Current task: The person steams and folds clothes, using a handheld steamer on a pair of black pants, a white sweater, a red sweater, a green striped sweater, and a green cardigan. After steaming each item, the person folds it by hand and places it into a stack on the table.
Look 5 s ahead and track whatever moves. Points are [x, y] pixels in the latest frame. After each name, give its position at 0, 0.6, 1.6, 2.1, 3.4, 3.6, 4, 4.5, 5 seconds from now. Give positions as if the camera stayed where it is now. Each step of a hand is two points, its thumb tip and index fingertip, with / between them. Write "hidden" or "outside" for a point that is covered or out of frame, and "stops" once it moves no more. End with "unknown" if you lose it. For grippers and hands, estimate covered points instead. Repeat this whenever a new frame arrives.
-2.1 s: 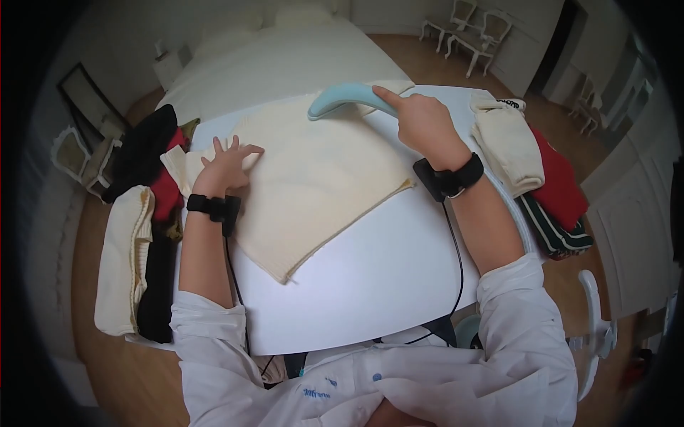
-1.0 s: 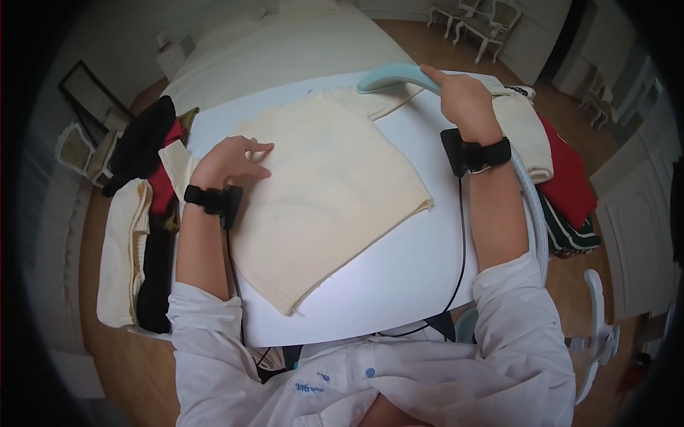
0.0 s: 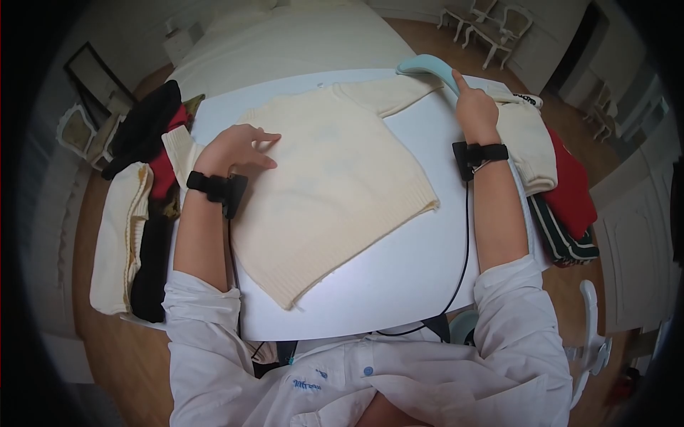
light blue handheld steamer: [432, 65] [421, 93] [465, 92] [422, 106] [458, 96] [402, 108] [398, 122] [414, 110] [419, 106]
cream sweater with black lettering: [328, 181] [328, 181] [328, 181] [328, 181] [328, 181] [328, 181] [328, 181] [337, 175] [352, 172]
left hand: [270, 167]/[273, 137] [269, 168]/[270, 137] [269, 167]/[273, 136] [268, 167]/[275, 136] [268, 168]/[275, 136] [268, 169]/[275, 136] [277, 168]/[278, 135] [275, 170]/[249, 130] [245, 149]/[226, 133]
right hand: [467, 98]/[454, 72] [476, 142]/[457, 102] [505, 140]/[491, 103] [482, 154]/[460, 112] [502, 144]/[487, 106] [464, 154]/[444, 114] [461, 164]/[438, 121] [477, 160]/[460, 113] [478, 157]/[462, 110]

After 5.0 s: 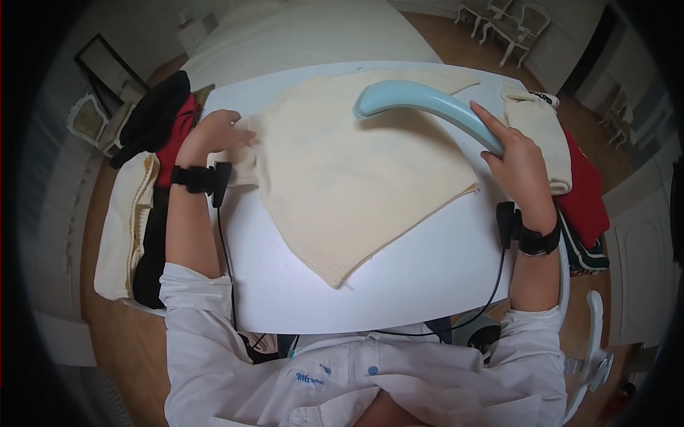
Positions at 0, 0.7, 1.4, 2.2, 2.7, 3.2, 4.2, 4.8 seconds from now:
light blue handheld steamer: [429, 99] [426, 112] [409, 133] [434, 77] [467, 60] [466, 66] [489, 53] [481, 69]
cream sweater with black lettering: [358, 165] [370, 180] [357, 209] [335, 194] [342, 139] [352, 172] [320, 139] [311, 144]
left hand: [251, 140]/[233, 123] [320, 134]/[331, 101] [281, 141]/[301, 121] [311, 177]/[328, 137] [333, 163]/[325, 138] [364, 231]/[367, 205] [435, 220]/[444, 213] [368, 136]/[370, 114]
right hand: [489, 156]/[474, 105] [483, 152]/[451, 111] [483, 164]/[454, 126] [503, 134]/[493, 87] [518, 125]/[518, 79] [516, 128]/[513, 81] [530, 124]/[535, 78] [527, 129]/[526, 82]

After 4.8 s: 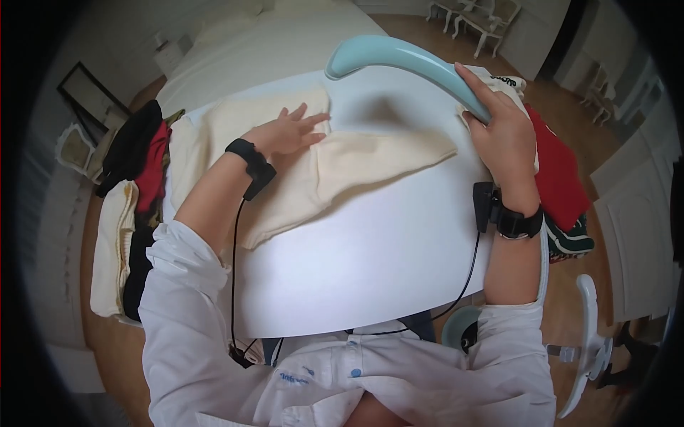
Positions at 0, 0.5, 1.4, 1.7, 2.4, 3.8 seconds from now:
light blue handheld steamer: [413, 60] [373, 98] [409, 120] [445, 116] [382, 134] [453, 131]
cream sweater with black lettering: [269, 158] [247, 154] [253, 158] stops
left hand: [320, 144]/[323, 122] [297, 199]/[282, 188] [261, 196]/[249, 144] stops
right hand: [474, 113]/[461, 63] [451, 138]/[420, 94] [495, 157]/[456, 117] [521, 166]/[486, 116] [463, 195]/[418, 144] [514, 205]/[492, 150]

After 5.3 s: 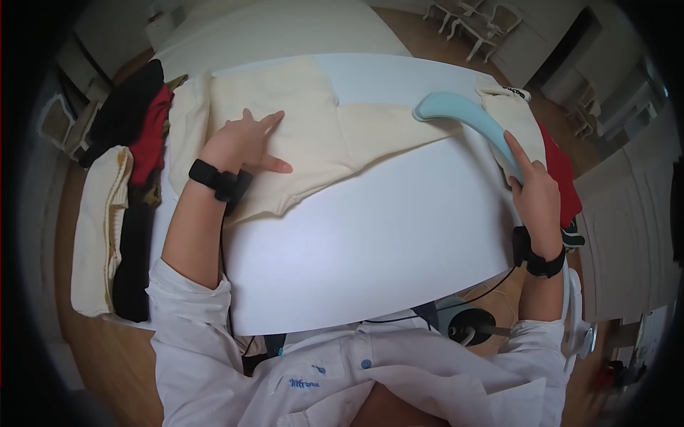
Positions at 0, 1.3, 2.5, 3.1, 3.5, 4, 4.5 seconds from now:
light blue handheld steamer: [474, 115] [272, 72] [397, 28] [431, 55] [433, 59] [450, 61] [450, 61]
cream sweater with black lettering: [278, 131] [274, 129] [271, 124] [271, 124] [271, 124] [271, 124] [275, 118]
left hand: [286, 178]/[276, 112] [288, 168]/[269, 157] [293, 170]/[266, 158] [293, 169]/[266, 159] [292, 170]/[266, 158] [289, 167]/[266, 156] [284, 129]/[278, 93]
right hand: [518, 182]/[509, 134] [331, 98]/[295, 69] [422, 67]/[426, 38] [450, 86]/[455, 66] [449, 92]/[452, 71] [322, 197]/[306, 172] [346, 71]/[344, 65]

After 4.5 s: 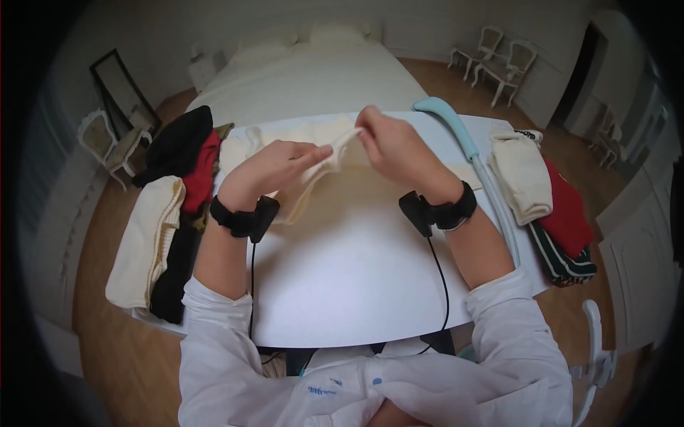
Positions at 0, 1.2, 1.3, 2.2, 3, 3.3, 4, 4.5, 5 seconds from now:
cream sweater with black lettering: [310, 171] [349, 171] [340, 166] [331, 198] [334, 201] [330, 203] [331, 205] [337, 205] [338, 207]
left hand: [317, 180]/[313, 150] [246, 35]/[250, 17] [250, 69]/[254, 53] [266, 168]/[254, 156] [186, 135]/[181, 136] [165, 120]/[162, 121] [248, 100]/[230, 83] [339, 121]/[335, 98] [348, 204]/[350, 196]
right hand: [363, 135]/[362, 130] [448, 24]/[456, 10] [421, 51]/[428, 31] [435, 174]/[451, 171] [468, 135]/[474, 127] [484, 130]/[492, 115] [391, 94]/[382, 84] [339, 151]/[341, 114] [371, 118]/[367, 85]

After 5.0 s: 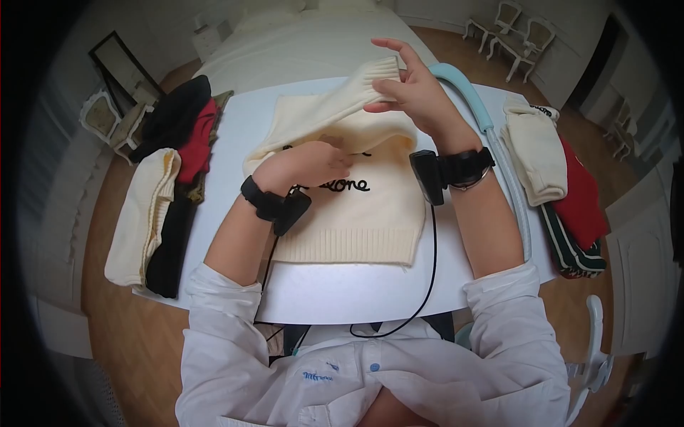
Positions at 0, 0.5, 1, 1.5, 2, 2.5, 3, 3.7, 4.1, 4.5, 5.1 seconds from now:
cream sweater with black lettering: [340, 178] [342, 180] [344, 182] [342, 182] [353, 180] [358, 171] [364, 167] [350, 204] [349, 205] [347, 215] [356, 154]
left hand: [350, 176]/[354, 166] [314, 163]/[308, 154] [326, 177]/[315, 177] [321, 164]/[322, 142] [295, 169]/[283, 145] [291, 169]/[288, 133] [288, 178]/[286, 158] [278, 175]/[271, 169] [291, 154]/[281, 130] [287, 155]/[278, 135] [267, 122]/[264, 96]
right hand: [375, 84]/[371, 48] [384, 79]/[371, 63] [388, 96]/[382, 81] [385, 153]/[379, 142] [417, 139]/[411, 134] [432, 133]/[427, 131] [418, 147]/[428, 131] [406, 138]/[405, 125] [399, 144]/[403, 118] [402, 156]/[413, 128] [430, 110]/[423, 88]

